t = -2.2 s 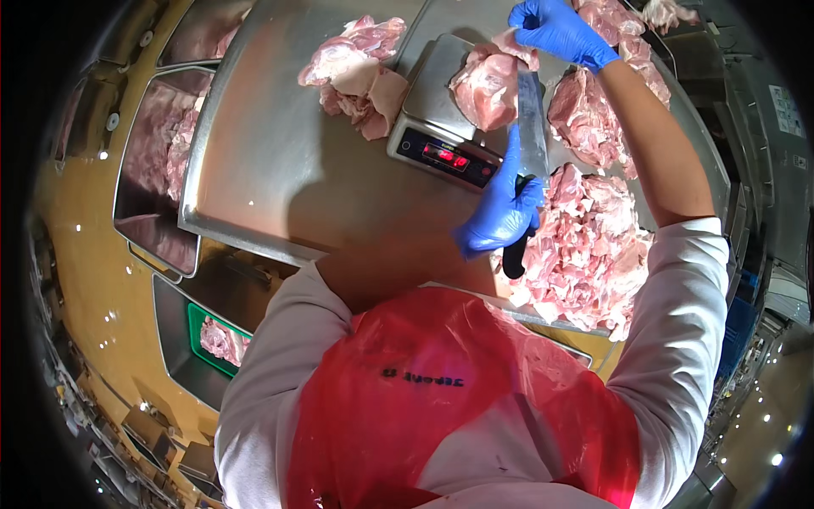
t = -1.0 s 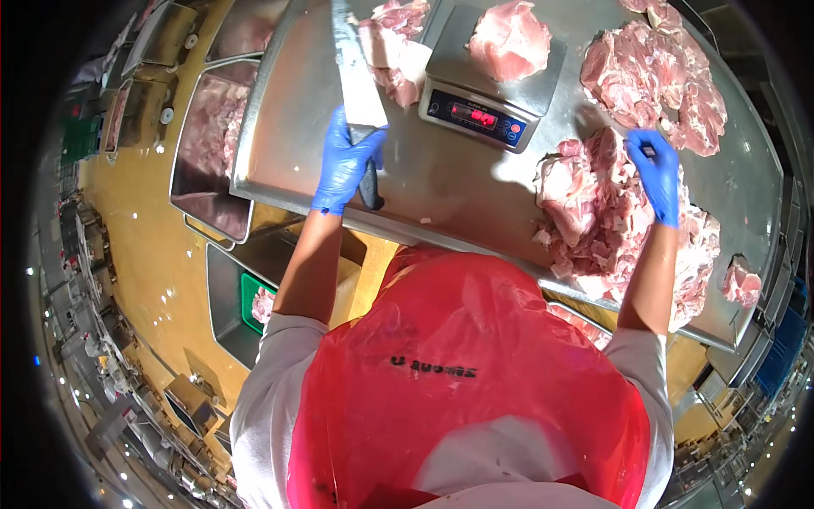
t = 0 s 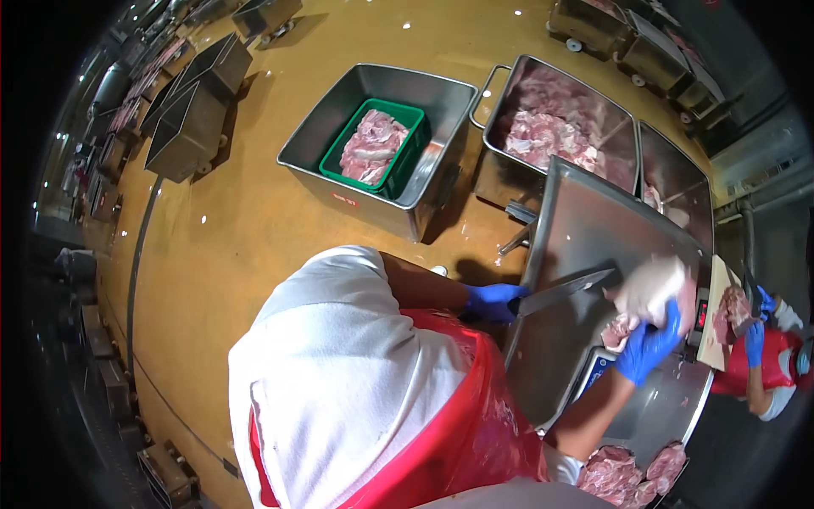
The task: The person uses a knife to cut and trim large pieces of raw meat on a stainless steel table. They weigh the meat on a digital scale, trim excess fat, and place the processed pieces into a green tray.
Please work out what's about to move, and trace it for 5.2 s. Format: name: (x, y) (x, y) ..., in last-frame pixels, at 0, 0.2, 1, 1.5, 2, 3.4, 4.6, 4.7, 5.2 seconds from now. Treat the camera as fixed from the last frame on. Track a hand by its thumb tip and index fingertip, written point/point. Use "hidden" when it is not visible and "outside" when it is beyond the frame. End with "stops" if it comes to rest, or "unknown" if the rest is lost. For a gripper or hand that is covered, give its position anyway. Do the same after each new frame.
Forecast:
large black-handled knife: (549, 294) (528, 267) (491, 124) (513, 88) (504, 79) (508, 86) (609, 211) (610, 213) (609, 220)
rounded cut of raw meat: (659, 293) (495, 96) (374, 134) stops
tapered cut of raw meat: hidden hidden hidden hidden hidden (544, 180) (635, 407) (634, 408) (640, 404)
left hand: (514, 320)/(528, 306) (508, 287)/(522, 271) (486, 150)/(487, 145) (508, 105)/(510, 92) (506, 98)/(507, 94) (508, 99)/(512, 94) (579, 210)/(591, 212) (579, 214)/(591, 216) (581, 225)/(589, 224)
right hand: (672, 300)/(679, 278) (515, 172)/(533, 130) (600, 204)/(596, 201) (594, 173)/(594, 174) (538, 150)/(539, 137) (553, 171)/(555, 175) (642, 400)/(652, 406) (642, 404)/(651, 410) (635, 439)/(641, 448)

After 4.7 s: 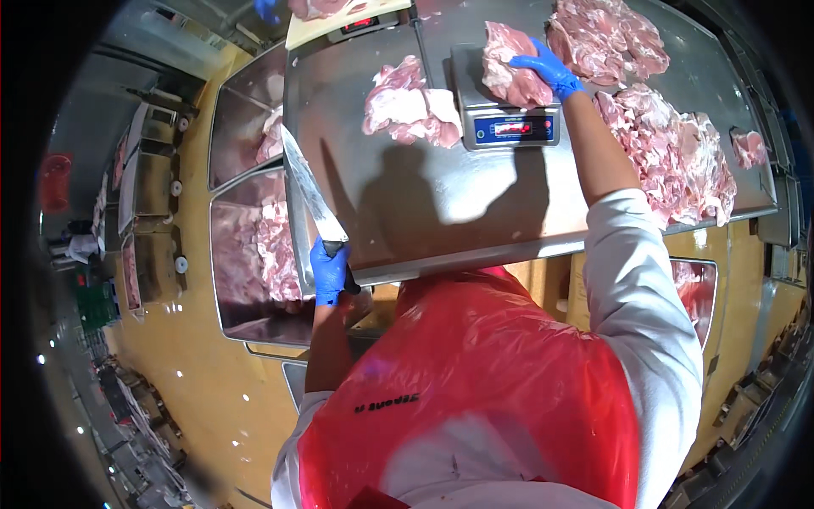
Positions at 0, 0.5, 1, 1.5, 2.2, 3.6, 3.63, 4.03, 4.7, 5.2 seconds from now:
large black-handled knife: (320, 213) (328, 212) (363, 148) (420, 165) (424, 201) (390, 257) (389, 262) (326, 269) (270, 325) (264, 349)
tapered cut of raw meat: (513, 66) (504, 61) (504, 61) (504, 61) (495, 71) outside outside hidden hidden hidden
left hand: (343, 246)/(337, 231) (353, 239)/(346, 231) (373, 183)/(373, 186) (433, 198)/(435, 202) (441, 231)/(441, 234) (410, 281)/(413, 283) (408, 285)/(411, 288) (347, 282)/(342, 279) (281, 332)/(273, 331) (281, 340)/(277, 344)
right hand: (507, 63)/(503, 41) (545, 46)/(550, 30) (610, 74)/(605, 62) (554, 62)/(544, 47) (486, 84)/(479, 41) (553, 62)/(538, 44) (539, 91)/(521, 80) (421, 167)/(400, 165) (298, 217)/(299, 216) (308, 255)/(307, 245)

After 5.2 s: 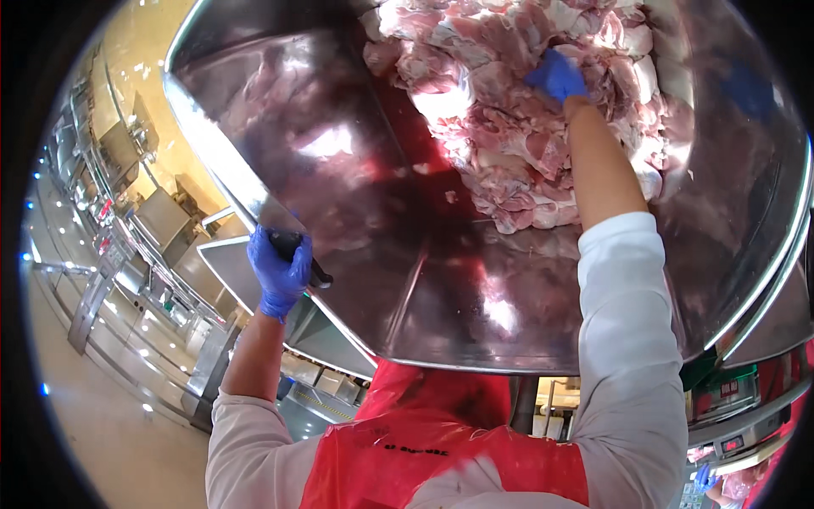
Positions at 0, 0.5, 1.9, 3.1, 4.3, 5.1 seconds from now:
large black-handled knife: (248, 197) (246, 192) (241, 201) (252, 191) (290, 125) (452, 474)
large fatty slab of raw meat: hidden hidden hidden (617, 115) (720, 428) (623, 464)
left hand: (306, 238)/(289, 227) (302, 236)/(283, 229) (303, 244)/(283, 235) (308, 233)/(287, 230) (318, 182)/(299, 166) (452, 433)/(459, 441)
right hand: (519, 80)/(536, 60) (537, 72)/(542, 53) (582, 67)/(593, 49) (598, 118)/(610, 103) (692, 507)/(735, 486) (625, 490)/(638, 492)

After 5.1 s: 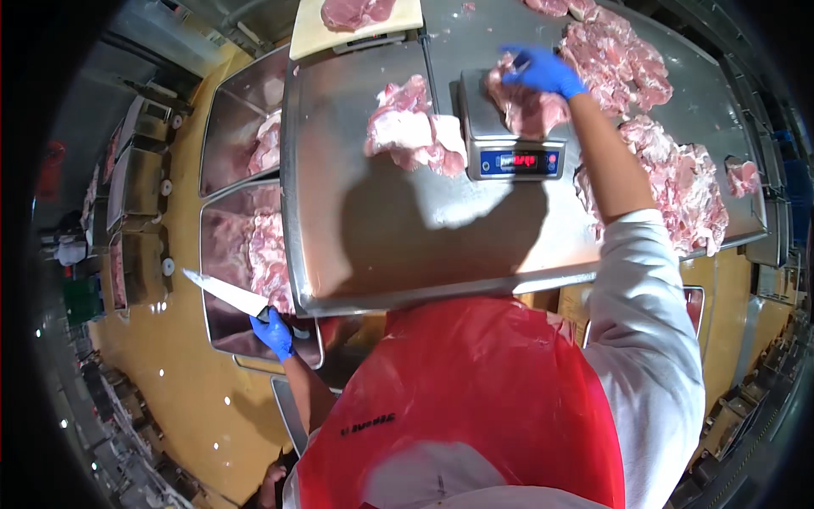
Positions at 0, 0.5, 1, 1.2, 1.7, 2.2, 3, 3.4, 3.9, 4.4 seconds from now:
large black-handled knife: (244, 302) (243, 278) (290, 264) (305, 258) (387, 147) (539, 147) (544, 155) (545, 150) (546, 144) (554, 146)
large fatty slab of raw meat: (527, 99) (532, 93) (491, 99) (502, 98) (516, 103) (497, 99) (512, 103) (510, 103) (512, 102) (534, 102)
thin strip of meat trimming: hidden hidden hidden hidden hidden hidden hidden hidden (551, 122) (562, 143)
left hand: (271, 309)/(261, 303) (276, 301)/(265, 294) (315, 296)/(304, 281) (329, 293)/(316, 279) (391, 183)/(391, 186) (532, 165)/(533, 123) (531, 196)/(540, 150) (534, 190)/(541, 145) (533, 176)/(545, 134) (542, 172)/(551, 134)
right hand: (513, 71)/(505, 47) (562, 91)/(557, 65) (511, 106)/(519, 78) (536, 93)/(544, 70) (585, 136)/(590, 121) (553, 132)/(553, 123) (558, 128)/(560, 118) (556, 130)/(553, 134) (565, 119)/(561, 119) (579, 144)/(572, 141)

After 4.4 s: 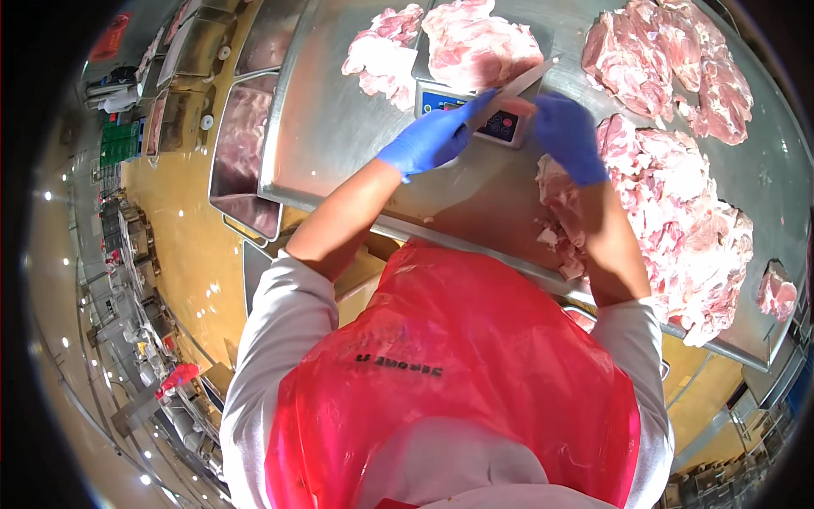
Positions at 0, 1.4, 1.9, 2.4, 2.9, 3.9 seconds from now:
large black-handled knife: (493, 104) (459, 18) (495, 90) (513, 45) (497, 73) (513, 47)
large fatty slab of raw meat: (481, 48) (489, 56) (476, 57) (482, 31) (478, 39) (472, 33)
left hand: (468, 129)/(491, 90) (472, 46)/(462, 29) (486, 110)/(493, 73) (505, 66)/(522, 30) (482, 103)/(497, 59) (495, 74)/(515, 36)
right hand: (541, 114)/(538, 109) (533, 63)/(538, 59) (540, 62)/(547, 61) (534, 57)/(540, 46) (528, 58)/(531, 49) (521, 58)/(525, 50)

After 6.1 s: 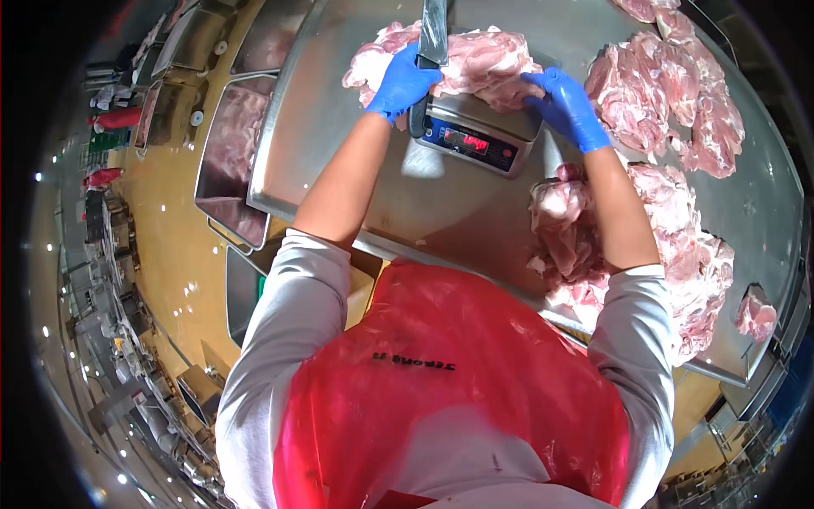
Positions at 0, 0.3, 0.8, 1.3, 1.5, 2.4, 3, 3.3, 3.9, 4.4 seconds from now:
large black-handled knife: (432, 38) (417, 64) (474, 109) (493, 97) (502, 121) (547, 191) (354, 125) (384, 57) (470, 96) (479, 116)
large fatty slab of raw meat: (483, 67) (489, 64) (464, 68) (463, 67) (467, 66) (479, 73) (479, 73) (479, 73) (485, 69) (487, 68)
small scrap of meat trimming: hidden hidden hidden (507, 93) (512, 90) (494, 25) hidden hidden hidden hidden
left hand: (439, 76)/(439, 60) (432, 102)/(431, 81) (481, 134)/(460, 91) (504, 138)/(479, 95) (516, 154)/(489, 108) (526, 211)/(532, 163) (379, 142)/(371, 124) (406, 82)/(405, 68) (456, 123)/(462, 88) (434, 135)/(476, 111)
right hand: (533, 98)/(525, 76) (545, 91)/(534, 80) (515, 85)/(512, 77) (512, 89)/(515, 84) (513, 83)/(515, 77) (519, 18)/(525, 23) (657, 236)/(655, 227) (630, 128)/(627, 119) (523, 105)/(532, 107) (536, 104)/(545, 106)

